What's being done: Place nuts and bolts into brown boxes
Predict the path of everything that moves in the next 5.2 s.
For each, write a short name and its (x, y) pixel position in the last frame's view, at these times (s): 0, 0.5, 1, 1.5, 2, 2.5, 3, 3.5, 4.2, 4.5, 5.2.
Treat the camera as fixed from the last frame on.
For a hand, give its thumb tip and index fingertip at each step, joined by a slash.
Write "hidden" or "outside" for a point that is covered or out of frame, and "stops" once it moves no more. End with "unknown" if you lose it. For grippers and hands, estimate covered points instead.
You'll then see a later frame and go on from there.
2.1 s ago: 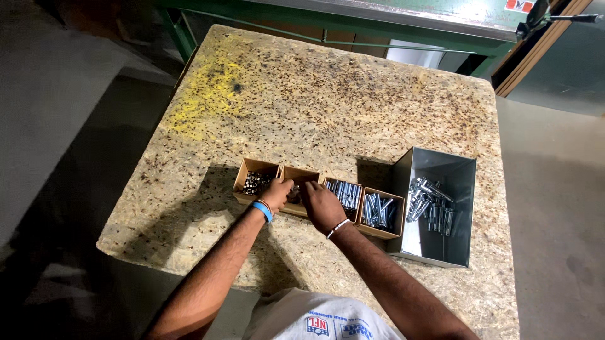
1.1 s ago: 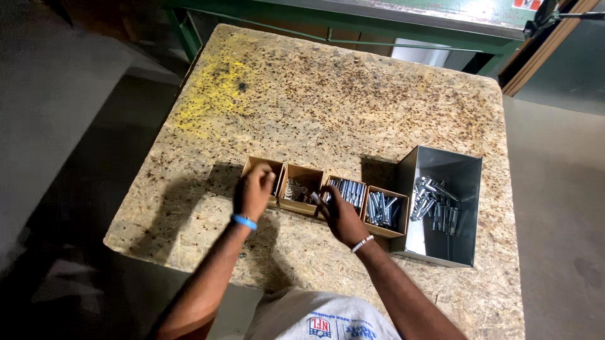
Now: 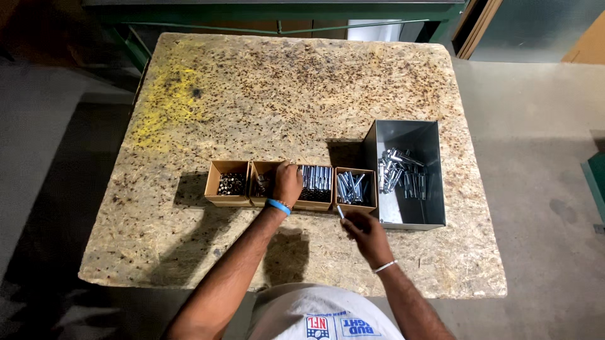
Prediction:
silver anchor bolt: hidden hidden hidden hidden (373, 204) (334, 230) (309, 221) (290, 216) (295, 198) (288, 183) (303, 224)
silver metal sleeve: hidden hidden hidden hidden (371, 202) (332, 229) (307, 220) (289, 215) hidden hidden (297, 216)
small steel nut: hidden hidden hidden hidden (365, 195) (325, 225) (302, 219) (285, 210) hidden hidden hidden
left hand: (300, 173)/(298, 176) (296, 190)/(297, 193) (292, 203)/(294, 206) (300, 209)/(300, 211) (329, 212)/(328, 204) (322, 222)/(324, 219) (297, 217)/(305, 214) (283, 208)/(281, 214) (254, 183)/(251, 190) (233, 182)/(231, 168) (299, 212)/(296, 210)
right hand: (341, 223)/(344, 216) (347, 188)/(348, 183) (413, 178)/(413, 176) (388, 182)/(398, 183) (379, 198)/(367, 206) (335, 236)/(330, 225) (307, 230)/(307, 212) (291, 219)/(287, 218) (297, 208)/(295, 199) (282, 189)/(285, 182) (294, 230)/(298, 214)

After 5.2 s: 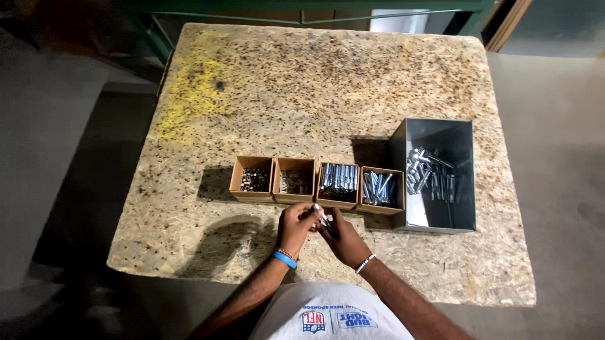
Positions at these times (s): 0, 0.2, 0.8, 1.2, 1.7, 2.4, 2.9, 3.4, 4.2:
silver anchor bolt: (327, 224) (333, 219) (344, 218) (345, 217) (343, 216) (384, 193) (379, 196) (377, 197) (383, 191)
silver metal sleeve: (321, 215) (324, 203) (322, 183) (322, 180) (320, 168) (324, 171) (324, 171) (324, 173) hidden
left hand: (323, 211)/(320, 209) (323, 200)/(320, 193) (322, 180)/(323, 172) (321, 186)/(324, 179) (324, 166)/(323, 160) (324, 176)/(322, 164) (315, 186)/(323, 164) (319, 185)/(327, 165) (333, 189)/(336, 168)
right hand: (318, 229)/(322, 213) (329, 225)/(330, 223) (339, 228)/(340, 220) (340, 227)/(341, 218) (338, 227)/(339, 220) (378, 196)/(382, 188) (375, 203)/(378, 194) (371, 205)/(374, 196) (381, 195)/(385, 185)

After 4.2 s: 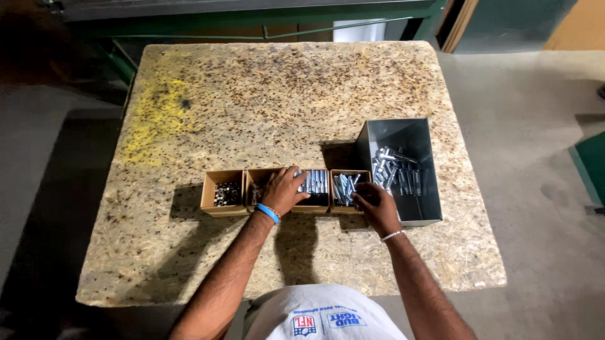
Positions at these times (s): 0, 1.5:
left hand: (306, 196)/(306, 176) (306, 216)/(300, 208)
right hand: (350, 197)/(354, 187) (404, 184)/(411, 177)

